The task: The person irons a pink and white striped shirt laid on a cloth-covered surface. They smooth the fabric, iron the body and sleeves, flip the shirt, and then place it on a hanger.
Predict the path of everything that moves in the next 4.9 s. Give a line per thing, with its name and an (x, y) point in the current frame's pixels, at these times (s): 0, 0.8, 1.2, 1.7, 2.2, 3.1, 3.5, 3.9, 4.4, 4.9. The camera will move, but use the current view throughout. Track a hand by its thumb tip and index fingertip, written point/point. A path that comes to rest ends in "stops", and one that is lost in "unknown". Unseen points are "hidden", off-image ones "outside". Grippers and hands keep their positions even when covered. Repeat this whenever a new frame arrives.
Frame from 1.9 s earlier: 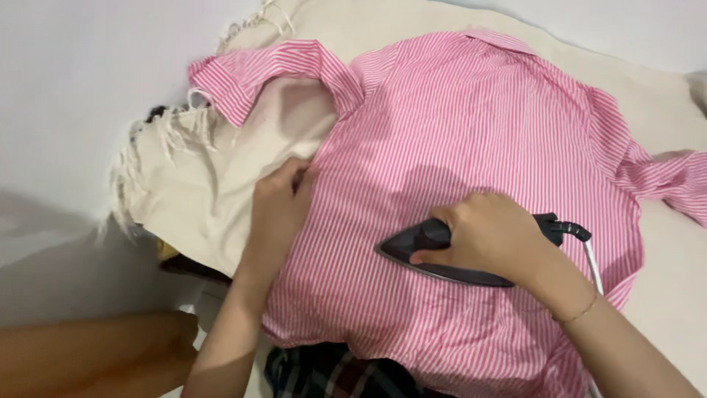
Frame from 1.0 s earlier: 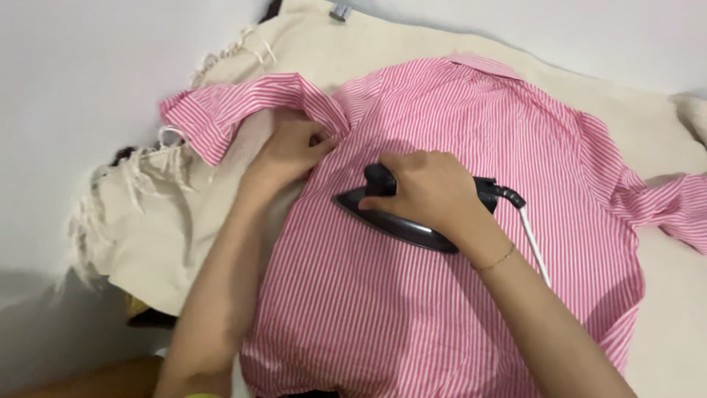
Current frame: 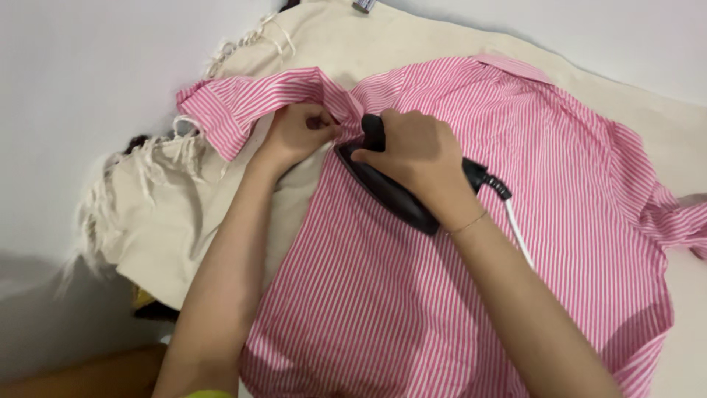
pink and white striped shirt: (470, 232) (468, 242) (470, 212) (477, 216) (468, 215) (477, 196) (481, 187) (475, 181) (464, 197) (471, 195)
black clothes iron: (411, 177) (476, 201) (444, 162) (447, 156) (506, 195) (452, 124) (446, 111) (449, 105) (497, 149) (508, 118)
left hand: (337, 133)/(330, 132) (361, 92)/(359, 94) (363, 113)/(360, 106) (357, 91)/(358, 88) (382, 69)/(374, 69) (375, 59)/(366, 63) (373, 61)/(364, 64) (373, 61)/(364, 65) (372, 60)/(365, 61) (411, 104)/(415, 97)
right hand: (352, 157)/(390, 135) (427, 167)/(468, 157) (398, 140)/(429, 125) (406, 118)/(440, 112) (458, 166)/(498, 164) (417, 106)/(449, 88) (410, 96)/(440, 79) (409, 87)/(439, 70) (455, 119)/(491, 111) (470, 82)/(508, 74)

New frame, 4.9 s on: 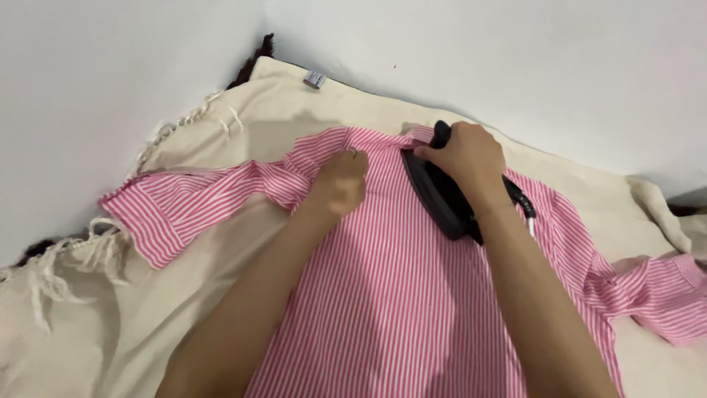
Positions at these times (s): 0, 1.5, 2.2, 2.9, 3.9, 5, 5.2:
pink and white striped shirt: (425, 282) (423, 337) (428, 361) (421, 370) (433, 355) (424, 341) (424, 341)
black clothes iron: (455, 190) outside outside outside outside outside outside
left hand: (360, 174)/(363, 168) (360, 217)/(363, 199) (270, 263)/(275, 240) outside outside (374, 346)/(370, 283) (376, 220)/(361, 163)
right hand: (416, 156)/(451, 148) outside/(540, 385) outside outside/(398, 374) (276, 392)/(321, 365) (658, 375)/outside (568, 284)/(608, 258)

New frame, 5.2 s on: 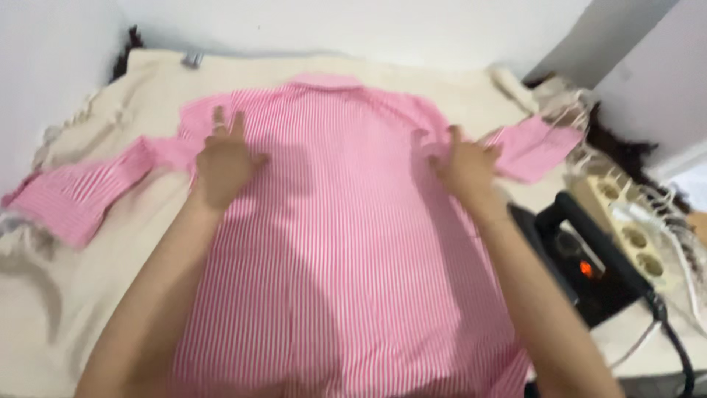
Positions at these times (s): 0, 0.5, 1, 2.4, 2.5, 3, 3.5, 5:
pink and white striped shirt: (342, 238) (333, 191) (349, 169) (343, 180) (342, 182) (336, 162) (341, 167) (347, 167)
left hand: (267, 160)/(235, 113) (231, 76)/(223, 78) (303, 93)/(278, 49) (179, 237)/(181, 204) (185, 244)/(181, 208) (321, 270)/(319, 248) (320, 264)/(317, 263) (237, 266)/(243, 255)
right hand: (434, 162)/(455, 132) (432, 79)/(438, 84) (399, 96)/(428, 57) (322, 304)/(319, 276) (319, 291)/(317, 279) (367, 207)/(368, 182) (368, 273)/(364, 257) (354, 269)/(347, 260)

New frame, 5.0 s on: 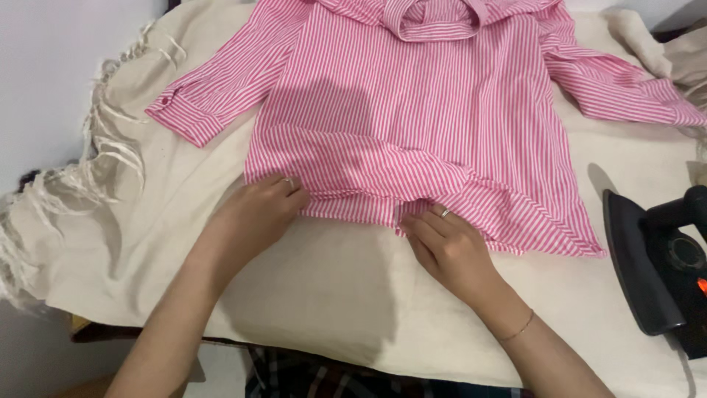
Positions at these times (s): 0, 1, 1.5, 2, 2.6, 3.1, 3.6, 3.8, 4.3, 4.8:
pink and white striped shirt: (414, 111) (417, 112) (409, 114) (421, 117) (412, 124) (418, 120) (413, 122) (411, 117) (410, 130) (408, 136)
left hand: (287, 213)/(294, 203) (223, 215)/(233, 208) (232, 213)/(235, 210) (481, 263)/(491, 251) (504, 259)/(524, 244) (498, 268)/(523, 258) (490, 286)/(519, 263) (428, 232)/(442, 187) (367, 234)/(377, 223) (277, 209)/(293, 199)
right hand: (412, 233)/(406, 222) (411, 232)/(401, 218) (428, 252)/(419, 236) (583, 291)/(586, 269) (586, 274)/(594, 238) (639, 264)/(646, 261) (608, 273)/(611, 269) (547, 256)/(555, 224) (544, 274)/(537, 250) (532, 287)/(523, 252)

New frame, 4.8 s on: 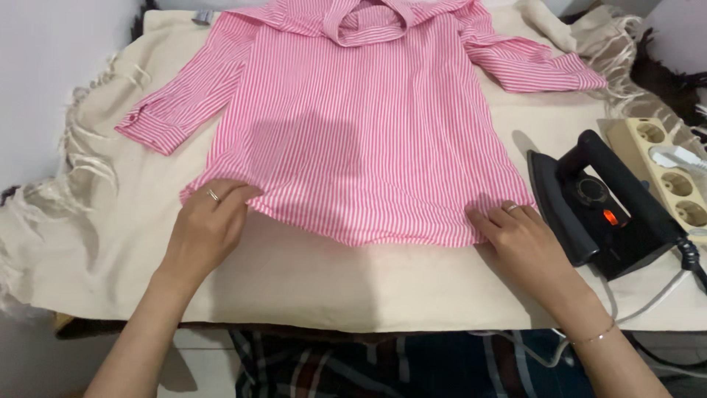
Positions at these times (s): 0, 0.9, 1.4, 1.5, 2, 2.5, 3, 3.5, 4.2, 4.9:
black clothes iron: (597, 205) (597, 205) (597, 205) (597, 205) (597, 205) (597, 205) (603, 204) (523, 187) (503, 137) (497, 141)
left hand: (239, 202)/(253, 190) (208, 210)/(209, 172) (173, 207)/(168, 196) (168, 212)/(170, 201) (417, 174)/(439, 172) (491, 199)/(503, 161) (440, 201)/(443, 231) (380, 228)/(373, 212) (375, 246)/(372, 216) (374, 251)/(370, 219)
right hand: (482, 245)/(470, 214) (423, 261)/(417, 246) (440, 266)/(421, 244) (445, 269)/(421, 249) (528, 232)/(523, 212) (533, 235)/(532, 216) (564, 147)/(614, 144) (468, 158)/(515, 156) (457, 110)/(498, 100) (445, 115)/(489, 105)

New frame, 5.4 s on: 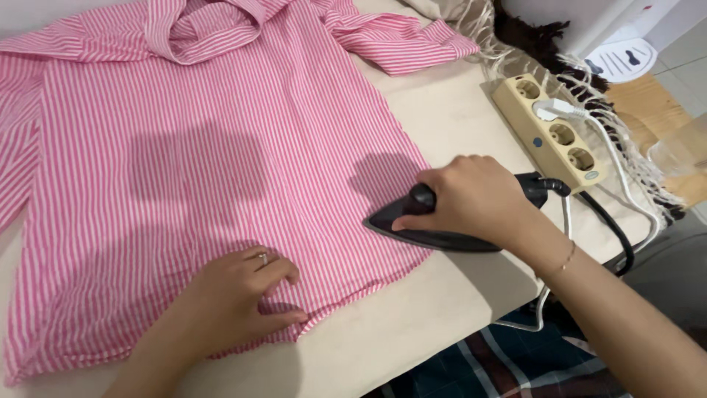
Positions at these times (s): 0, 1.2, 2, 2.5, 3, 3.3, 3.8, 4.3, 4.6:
black clothes iron: (455, 216) (398, 268) (356, 269) (314, 223) (275, 173) (308, 249) (318, 288) (348, 270) (435, 231)
left hand: (302, 321)/(289, 282) (255, 321)/(231, 282) (187, 362)/(190, 354) (189, 375)/(182, 371) (190, 369)/(178, 371) (182, 364)/(173, 364) (161, 358)/(168, 350) (133, 352)/(153, 339) (152, 338)/(163, 321)
right hand: (396, 227)/(437, 207) (346, 331)/(364, 283) (298, 330)/(321, 281) (243, 247)/(278, 204) (194, 172)/(239, 139) (244, 309)/(273, 258) (252, 349)/(277, 292) (290, 335)/(315, 280) (383, 271)/(421, 234)

